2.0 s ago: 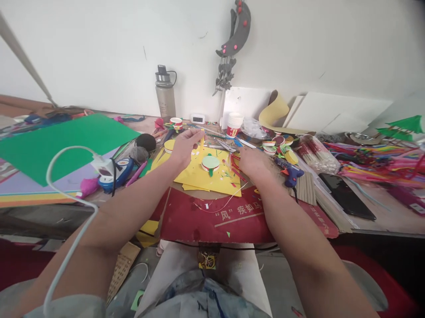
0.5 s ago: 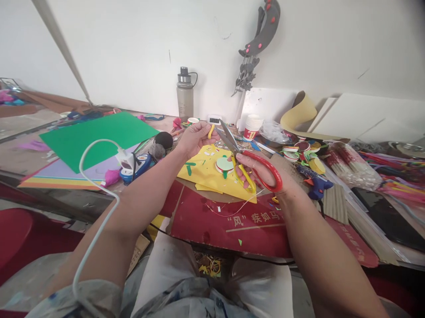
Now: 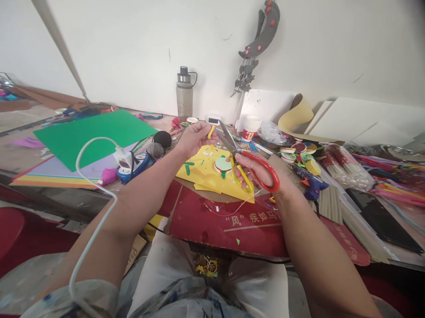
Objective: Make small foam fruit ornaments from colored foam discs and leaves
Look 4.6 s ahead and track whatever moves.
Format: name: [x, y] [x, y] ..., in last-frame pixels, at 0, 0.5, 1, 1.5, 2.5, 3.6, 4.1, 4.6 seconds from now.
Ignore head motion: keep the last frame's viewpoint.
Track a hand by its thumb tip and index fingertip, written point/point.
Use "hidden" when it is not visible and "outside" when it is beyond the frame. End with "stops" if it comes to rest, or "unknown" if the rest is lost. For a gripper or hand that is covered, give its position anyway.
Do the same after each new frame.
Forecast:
red and yellow handled scissors: [238, 155] [238, 154] [237, 154] [237, 156] [237, 155] [275, 172] stops
small yellow foam strip: [211, 132] [212, 134] [213, 133] [214, 130] [213, 130] [236, 141] [240, 147] [238, 139]
left hand: [215, 124]/[211, 130] [217, 127]/[214, 132] [218, 129]/[215, 131] [218, 129]/[215, 133] [218, 130]/[214, 134] [238, 144]/[232, 140] [240, 155]/[237, 156] [234, 140]/[227, 145]
right hand: [231, 156]/[232, 166] [231, 155]/[230, 165] [229, 154]/[235, 169] [229, 154]/[236, 172] [229, 155]/[242, 176] [244, 142]/[240, 142] [246, 144]/[246, 148] unknown

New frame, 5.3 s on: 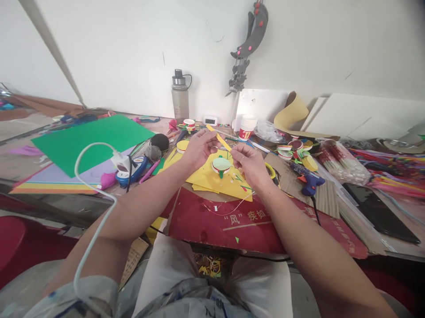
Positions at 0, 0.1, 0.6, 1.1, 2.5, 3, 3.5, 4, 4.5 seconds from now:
small yellow foam strip: [220, 138] [219, 138] [218, 140] [222, 144] [234, 146] [234, 148] [236, 148] [233, 151] [230, 147]
left hand: [220, 131]/[215, 136] [219, 132]/[215, 135] [219, 136]/[217, 138] [225, 144]/[221, 147] [230, 154]/[230, 156] [231, 155]/[231, 157] [230, 155]/[233, 157] [232, 153]/[230, 154] [231, 144]/[226, 147]
right hand: [229, 151]/[233, 155] [227, 152]/[231, 156] [232, 150]/[233, 143] [226, 157]/[224, 158] [229, 152]/[233, 149] [229, 152]/[234, 153] [231, 152]/[235, 153] [229, 155]/[231, 157] [229, 153]/[236, 145]

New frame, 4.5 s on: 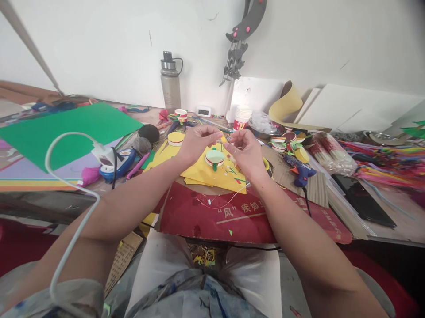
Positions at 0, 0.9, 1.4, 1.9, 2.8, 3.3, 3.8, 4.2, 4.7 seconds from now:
red and yellow handled scissors: [265, 163] [265, 163] [265, 163] [265, 163] [242, 155] [241, 149] [236, 148] [225, 147] [225, 147]
small yellow foam strip: [224, 139] [223, 138] [223, 138] [225, 147] [216, 133] [205, 119] [201, 116] stops
left hand: [224, 135]/[219, 139] [224, 132]/[218, 138] [223, 132]/[218, 138] [223, 149]/[225, 152] [218, 138]/[215, 142] [209, 124]/[206, 128] [203, 120]/[202, 122] stops
right hand: [222, 145]/[230, 137] [225, 141]/[226, 148] [224, 143]/[225, 148] [225, 152]/[224, 156] [246, 152]/[246, 147] [247, 157]/[248, 148] unknown

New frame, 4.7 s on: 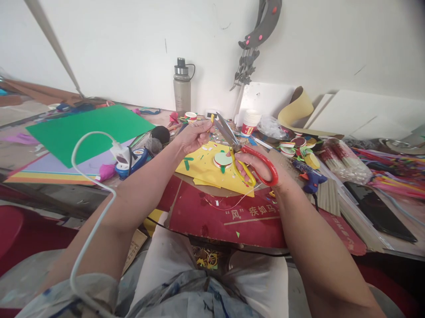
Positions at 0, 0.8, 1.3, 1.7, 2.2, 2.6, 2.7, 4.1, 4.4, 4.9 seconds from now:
red and yellow handled scissors: [240, 148] [238, 149] [236, 150] [237, 151] [244, 143] [249, 151] [250, 146] [255, 134] stops
small yellow foam strip: [212, 118] [214, 121] [212, 124] [212, 125] [213, 126] [218, 126] [219, 126] [237, 147] stops
left hand: [215, 121]/[212, 127] [217, 124]/[212, 131] [216, 125]/[210, 132] [217, 127]/[210, 133] [218, 130]/[211, 134] [221, 129]/[216, 133] [222, 130]/[217, 134] [237, 151]/[235, 154] [239, 151]/[235, 154] [243, 150]/[236, 154]
right hand: [230, 156]/[242, 170] [229, 156]/[241, 168] [230, 155]/[242, 171] [230, 155]/[242, 172] [235, 148]/[239, 160] [245, 154]/[248, 155] [243, 148]/[245, 149] [236, 141]/[245, 132] [235, 143]/[245, 134] [238, 137]/[244, 130]

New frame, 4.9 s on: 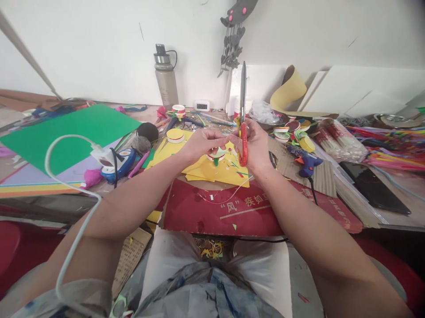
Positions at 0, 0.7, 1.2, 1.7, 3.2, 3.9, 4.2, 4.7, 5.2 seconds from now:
red and yellow handled scissors: [242, 122] [247, 114] [231, 141] [230, 141] [230, 143] [230, 143] [228, 139] [224, 137] [222, 138]
small yellow foam strip: [228, 138] [217, 128] [202, 118] [203, 121] [202, 123] [202, 124] [201, 115] [205, 109] [204, 110]
left hand: [233, 141]/[226, 146] [218, 131]/[213, 134] [202, 121]/[195, 124] [202, 123]/[196, 125] [201, 127]/[197, 125] [200, 126]/[196, 122] [201, 118]/[196, 118] [209, 111]/[204, 116] [210, 111]/[204, 116]
right hand: [226, 128]/[233, 119] [235, 120]/[236, 120] [218, 149]/[225, 151] [220, 148]/[230, 157] [218, 149]/[235, 158] [219, 149]/[239, 158] [214, 145]/[233, 153] [212, 140]/[225, 150] [209, 142]/[224, 152]

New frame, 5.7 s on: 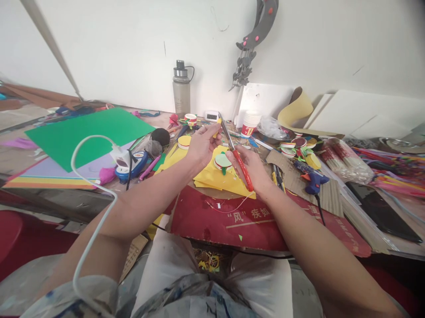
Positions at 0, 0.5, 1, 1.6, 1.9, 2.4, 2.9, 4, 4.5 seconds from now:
red and yellow handled scissors: [234, 149] [234, 150] [243, 147] [252, 157] [253, 158] [253, 165] [253, 165] [253, 158] [250, 138]
small yellow foam strip: [218, 122] [219, 122] [220, 123] [228, 132] [231, 134] [237, 146] [231, 141] [224, 138] [218, 131]
left hand: [223, 123]/[218, 128] [224, 123]/[218, 128] [224, 124]/[220, 129] [231, 134]/[227, 140] [233, 137]/[229, 144] [242, 147]/[236, 154] [239, 144]/[233, 150] [230, 139]/[226, 142] [222, 133]/[220, 135]
right hand: [223, 151]/[234, 162] [223, 152]/[235, 163] [232, 147]/[238, 158] [254, 162]/[257, 159] [257, 163]/[257, 159] [240, 143]/[239, 144] [237, 148]/[240, 152] [258, 165]/[255, 158] [251, 150]/[248, 134]

